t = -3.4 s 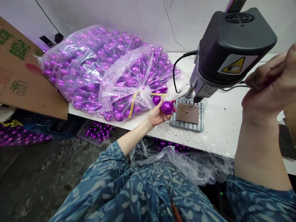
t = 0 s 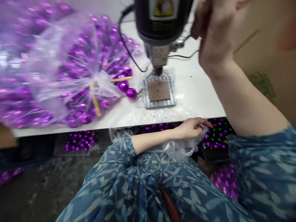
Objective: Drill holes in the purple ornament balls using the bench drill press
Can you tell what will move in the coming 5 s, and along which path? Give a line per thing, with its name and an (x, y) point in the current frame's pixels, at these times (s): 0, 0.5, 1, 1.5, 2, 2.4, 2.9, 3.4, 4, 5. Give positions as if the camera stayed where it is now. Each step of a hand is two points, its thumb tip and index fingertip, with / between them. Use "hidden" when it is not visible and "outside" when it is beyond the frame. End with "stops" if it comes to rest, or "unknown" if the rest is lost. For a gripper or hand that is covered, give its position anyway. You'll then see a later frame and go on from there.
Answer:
drill press feed lever: hidden hidden hidden (193, 27) (192, 28) (192, 28) (191, 30) (188, 42) (187, 48) hidden
purple ornament ball: (132, 94) (134, 91) (146, 84) (155, 83) (157, 85) (160, 87) (160, 86) (161, 86) (161, 86) (162, 135)

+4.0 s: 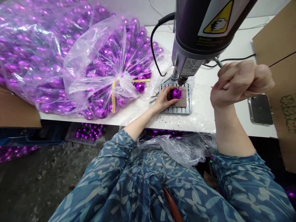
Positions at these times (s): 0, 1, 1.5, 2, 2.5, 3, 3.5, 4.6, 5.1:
drill press feed lever: (221, 65) hidden hidden (234, 49) (235, 50) (235, 50) (230, 58) (221, 66) (233, 52)
purple ornament ball: (177, 94) (170, 141) hidden hidden hidden hidden hidden hidden hidden
purple ornament ball: (140, 86) (140, 86) (147, 87) (156, 88) (172, 91) (176, 94) stops
left hand: (179, 100)/(177, 88) (173, 147)/(173, 140) (148, 98)/(152, 97) (152, 84)/(156, 82) (173, 93)/(171, 85) (177, 100)/(176, 89) (178, 99)/(177, 88) (178, 100)/(178, 88) (179, 99)/(174, 88)

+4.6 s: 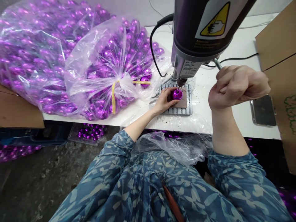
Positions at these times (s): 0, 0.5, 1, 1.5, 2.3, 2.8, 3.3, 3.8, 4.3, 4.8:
drill press feed lever: (220, 67) (232, 54) (233, 50) (232, 51) (233, 53) (234, 52) (227, 61) (222, 66) (222, 66) (234, 48)
purple ornament ball: (145, 81) (145, 81) (145, 81) (154, 83) (170, 88) (177, 94) (177, 94) (177, 94) (177, 94) (171, 140)
left hand: (178, 100)/(178, 89) (179, 99)/(174, 88) (174, 141)/(172, 134) (151, 79)/(148, 76) (172, 87)/(169, 83) (178, 101)/(176, 88) (179, 101)/(177, 89) (178, 101)/(177, 89) (179, 101)/(177, 89) (176, 150)/(176, 138)
right hand: (238, 72)/(232, 86) outside/(261, 46) unknown

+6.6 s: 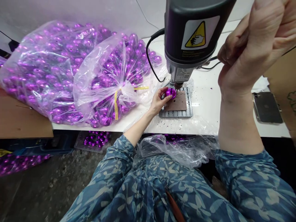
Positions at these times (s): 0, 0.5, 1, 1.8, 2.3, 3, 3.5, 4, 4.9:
drill press feed lever: (220, 57) (219, 57) (219, 59) (213, 68) (210, 73) (222, 51) (222, 52) stops
purple ornament ball: hidden hidden hidden hidden hidden hidden hidden (141, 76) (165, 99)
left hand: (172, 95)/(168, 88) (176, 103)/(174, 92) (178, 103)/(174, 92) (178, 104)/(175, 93) (179, 104)/(175, 93) (176, 153)/(178, 147) (141, 82)/(145, 78) (145, 80)/(144, 75) (167, 98)/(166, 92)
right hand: outside/(246, 42) outside/(253, 40) outside/(249, 43) (233, 65)/(232, 82) (221, 81)/(223, 90) outside/(250, 21) outside/(250, 23) unknown

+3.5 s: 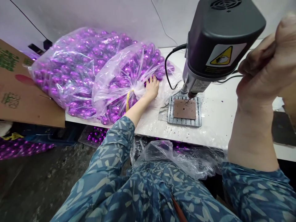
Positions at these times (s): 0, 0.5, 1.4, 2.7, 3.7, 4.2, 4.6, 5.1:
drill press feed lever: (240, 71) (240, 71) (241, 73) (237, 78) (227, 88) (240, 73) stops
purple ornament ball: hidden (154, 82) (175, 106) (186, 106) (186, 106) (179, 118) hidden hidden
left hand: (153, 87)/(157, 84) (157, 86)/(156, 81) (178, 106)/(177, 100) (187, 112)/(186, 101) (187, 113)/(186, 102) (187, 126)/(182, 116) (169, 117)/(172, 117) (151, 89)/(147, 79)

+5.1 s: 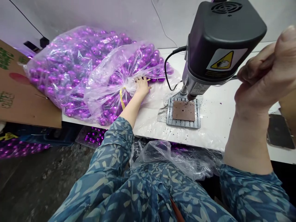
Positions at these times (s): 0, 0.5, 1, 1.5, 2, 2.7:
purple ornament ball: hidden (162, 92) (162, 92) (170, 103) (180, 105) (185, 108)
left hand: (150, 91)/(147, 81) (159, 99)/(161, 89) (163, 92)/(162, 87) (170, 100)/(170, 98) (181, 108)/(179, 101) (186, 115)/(184, 103)
right hand: (289, 27)/(274, 64) (289, 30)/(273, 65) (290, 29)/(271, 67) (293, 25)/(269, 66) outside/(267, 63) outside/(279, 66)

